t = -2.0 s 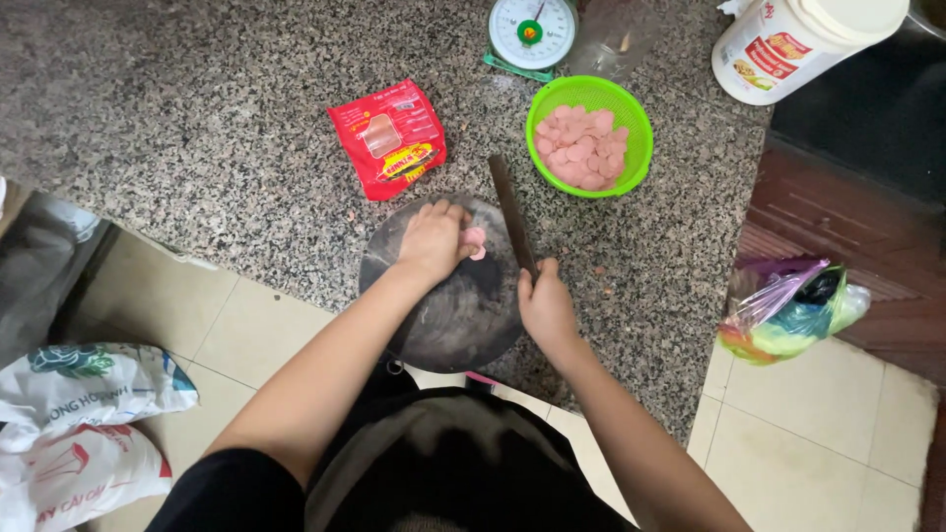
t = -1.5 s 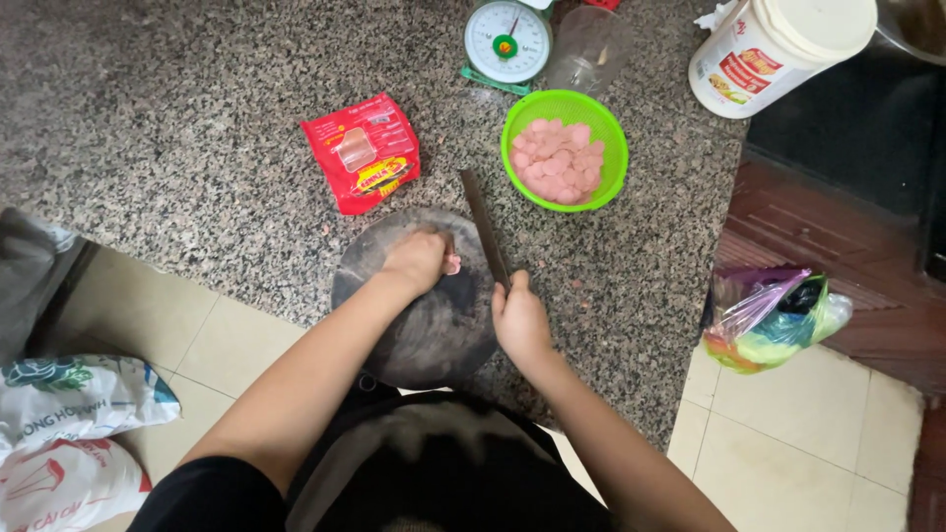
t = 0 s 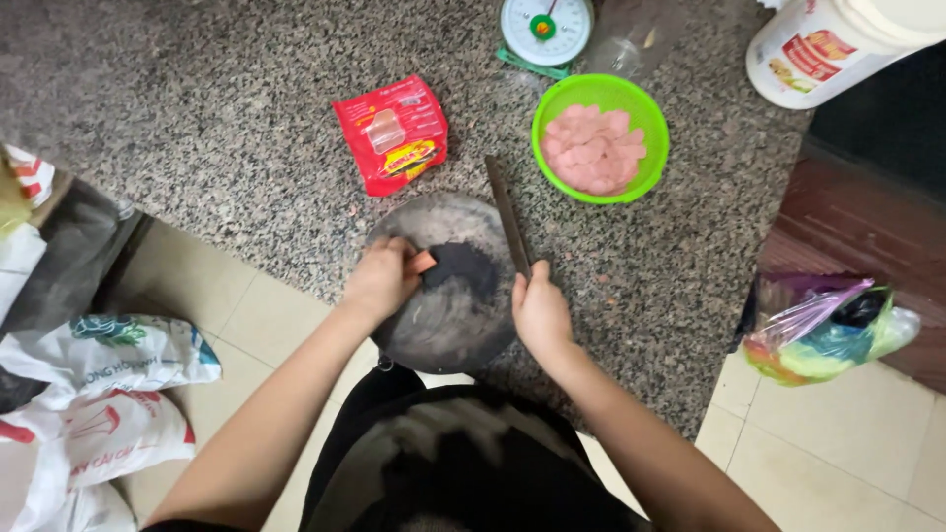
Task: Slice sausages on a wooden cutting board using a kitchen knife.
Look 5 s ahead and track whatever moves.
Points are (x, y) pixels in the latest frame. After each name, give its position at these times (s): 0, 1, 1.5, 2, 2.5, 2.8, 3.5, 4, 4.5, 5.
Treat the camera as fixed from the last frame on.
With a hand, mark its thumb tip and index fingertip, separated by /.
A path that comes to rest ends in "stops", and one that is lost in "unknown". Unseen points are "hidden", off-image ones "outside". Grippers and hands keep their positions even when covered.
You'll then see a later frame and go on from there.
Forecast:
kitchen knife with wooden handle: (513, 233) (510, 251) (461, 263) (467, 272) (466, 266) (464, 258) (450, 238) (457, 246) (470, 278) (464, 263)
piece of pink sausage: (418, 263) (451, 246) hidden hidden hidden hidden hidden hidden hidden hidden
left hand: (419, 290)/(408, 256) (448, 249)/(449, 246) (449, 245)/(444, 248) (445, 248)/(443, 247) (444, 249)/(440, 246) (441, 250)/(438, 248) (441, 249)/(441, 246) (443, 245)/(441, 245) (451, 240)/(437, 247) (443, 248)/(436, 246)
right hand: (520, 275)/(534, 277) (513, 291)/(522, 265) (485, 326)/(486, 288) (493, 335)/(494, 297) (492, 335)/(490, 293) (490, 326)/(487, 285) (469, 293)/(471, 261) (477, 306)/(475, 271) (495, 339)/(496, 304) (492, 333)/(487, 292)

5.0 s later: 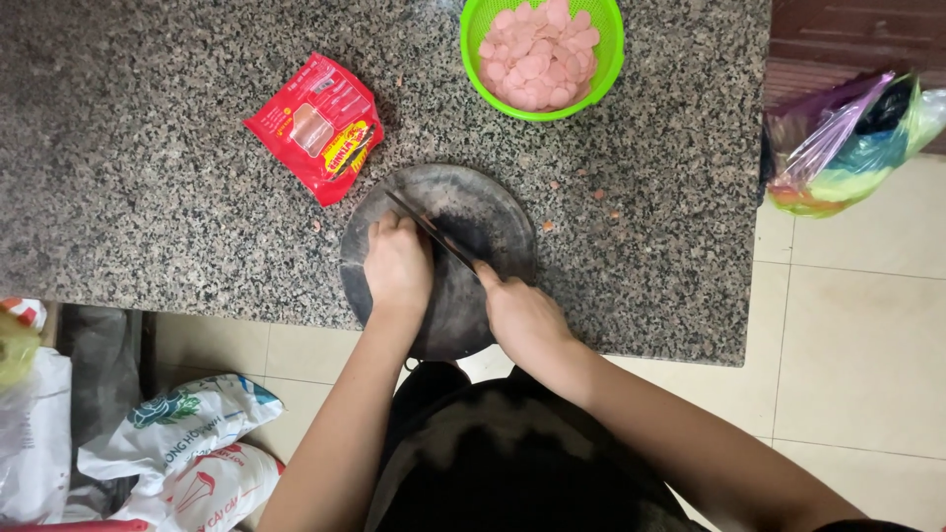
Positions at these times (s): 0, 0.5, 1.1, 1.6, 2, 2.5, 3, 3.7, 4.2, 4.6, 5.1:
kitchen knife with wooden handle: (446, 244) (427, 224) (440, 235) (461, 257) (462, 256) (444, 240) (420, 219) (465, 246) (454, 255) (451, 251) (437, 234)
right hand: (503, 304)/(483, 263) (475, 277)/(461, 241) (484, 281)/(471, 251) (512, 311)/(494, 271) (513, 312)/(495, 273) (493, 296)/(477, 261) (461, 269)/(451, 232) (496, 289)/(485, 256) (503, 309)/(490, 275) (499, 307)/(487, 271) (482, 285)/(470, 254)

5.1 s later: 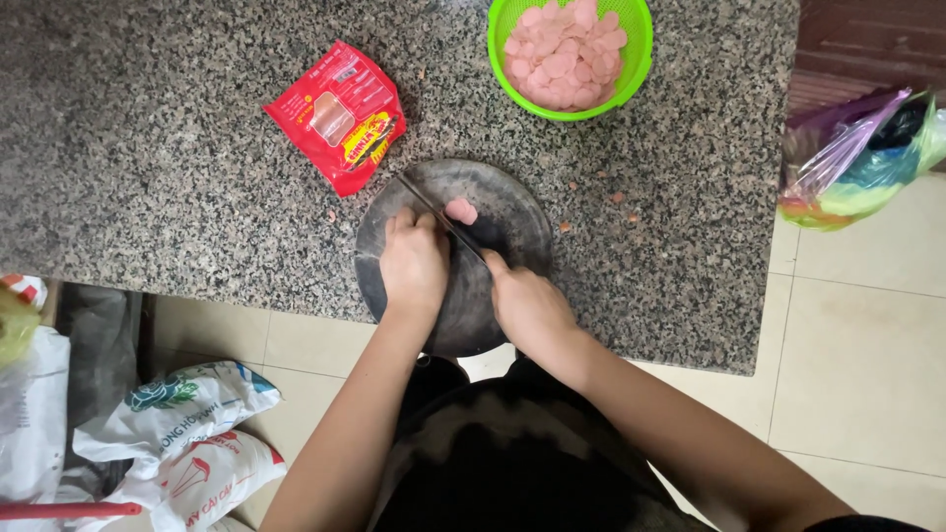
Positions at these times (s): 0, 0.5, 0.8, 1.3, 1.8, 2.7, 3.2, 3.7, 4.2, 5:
kitchen knife with wooden handle: (457, 231) (439, 214) (440, 216) (472, 242) (472, 249) (449, 226) (433, 212) (471, 243) (477, 254) (460, 236)
right hand: (500, 284)/(489, 253) (480, 263)/(469, 233) (480, 266)/(470, 235) (516, 302)/(503, 265) (526, 309)/(507, 270) (496, 277)/(481, 246) (482, 262)/(465, 229) (515, 304)/(503, 264) (532, 319)/(513, 272) (510, 295)/(492, 259)

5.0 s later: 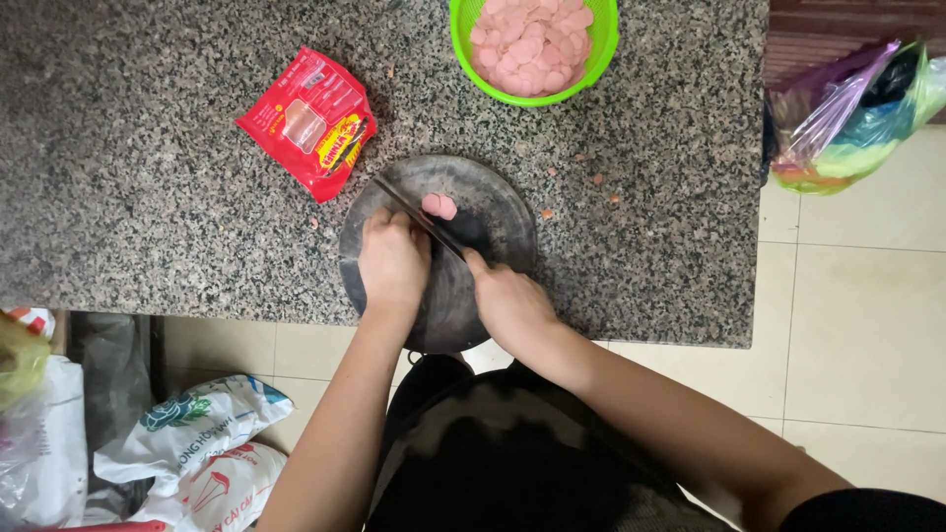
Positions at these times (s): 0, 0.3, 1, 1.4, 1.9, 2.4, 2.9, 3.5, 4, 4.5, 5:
kitchen knife with wooden handle: (438, 231) (421, 215) (447, 232) (449, 243) (437, 232) (409, 211) (448, 238) (442, 242) (434, 233) (418, 217) (417, 219)
right hand: (492, 285)/(472, 250) (476, 264)/(458, 233) (490, 281)/(478, 246) (503, 299)/(488, 261) (491, 284)/(470, 248) (463, 259)/(447, 227) (487, 283)/(477, 256) (495, 299)/(480, 259) (487, 288)/(469, 248) (467, 262)/(453, 231) (469, 263)/(452, 234)

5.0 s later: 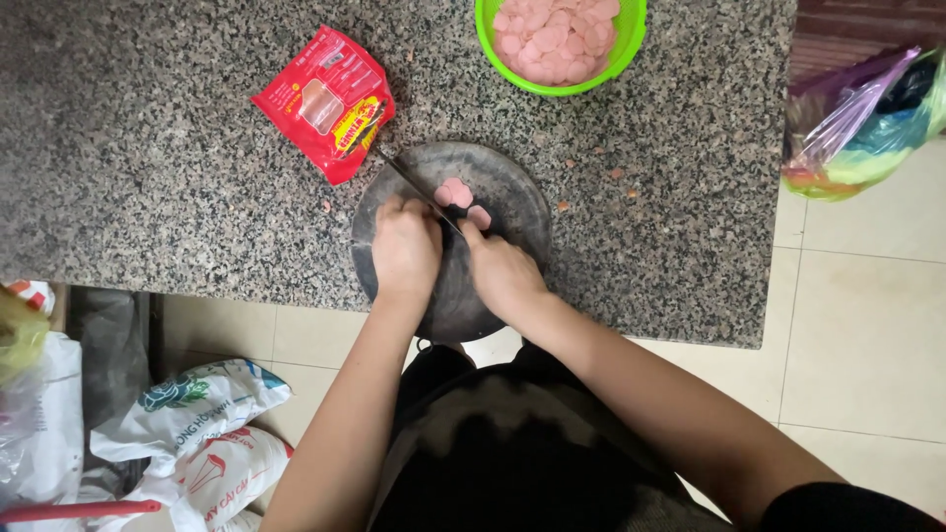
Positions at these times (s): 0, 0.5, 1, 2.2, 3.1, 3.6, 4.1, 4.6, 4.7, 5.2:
kitchen knife with wooden handle: (433, 205) (464, 235) (459, 229) (459, 218) (459, 228) (438, 210) (436, 212) (470, 250) (459, 262) (470, 247)
left hand: (429, 220)/(426, 215) (433, 210)/(422, 216) (431, 214)/(424, 214) (430, 216)/(426, 214) (431, 214)/(422, 218) (432, 220)/(421, 215) (428, 218)/(423, 217) (402, 212)/(387, 197) (428, 226)/(407, 207) (420, 193)/(406, 185)
right hand: (484, 252)/(467, 223) (516, 292)/(500, 254) (513, 287)/(494, 251) (500, 274)/(486, 242) (516, 286)/(494, 247) (490, 257)/(472, 226) (478, 254)/(468, 228) (488, 291)/(484, 237) (475, 297)/(473, 247) (510, 302)/(514, 270)

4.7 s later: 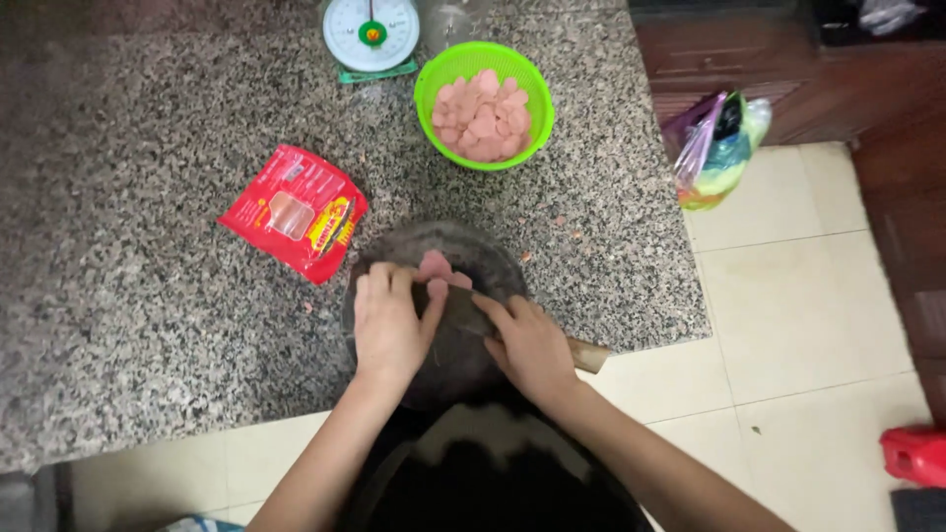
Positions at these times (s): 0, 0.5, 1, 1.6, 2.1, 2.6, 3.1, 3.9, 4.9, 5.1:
kitchen knife with wooden handle: (476, 312) (482, 296) (521, 296) (521, 289) (541, 288) (497, 259) (479, 287) hidden hidden hidden
bunch of pink sausage slices: (438, 270) (441, 271) (463, 273) (477, 284) (479, 93) hidden hidden hidden hidden hidden
left hand: (439, 287)/(416, 275) (420, 262)/(406, 257) (454, 272)/(443, 249) (469, 281)/(464, 281) (484, 78)/(485, 83) (371, 269)/(368, 256) outside outside outside outside
right hand: (489, 343)/(479, 298) (521, 339)/(518, 310) (544, 325)/(558, 323) (543, 323)/(551, 321) (563, 319)/(572, 316) (533, 307)/(520, 267) (494, 370)/(467, 329) outside outside outside

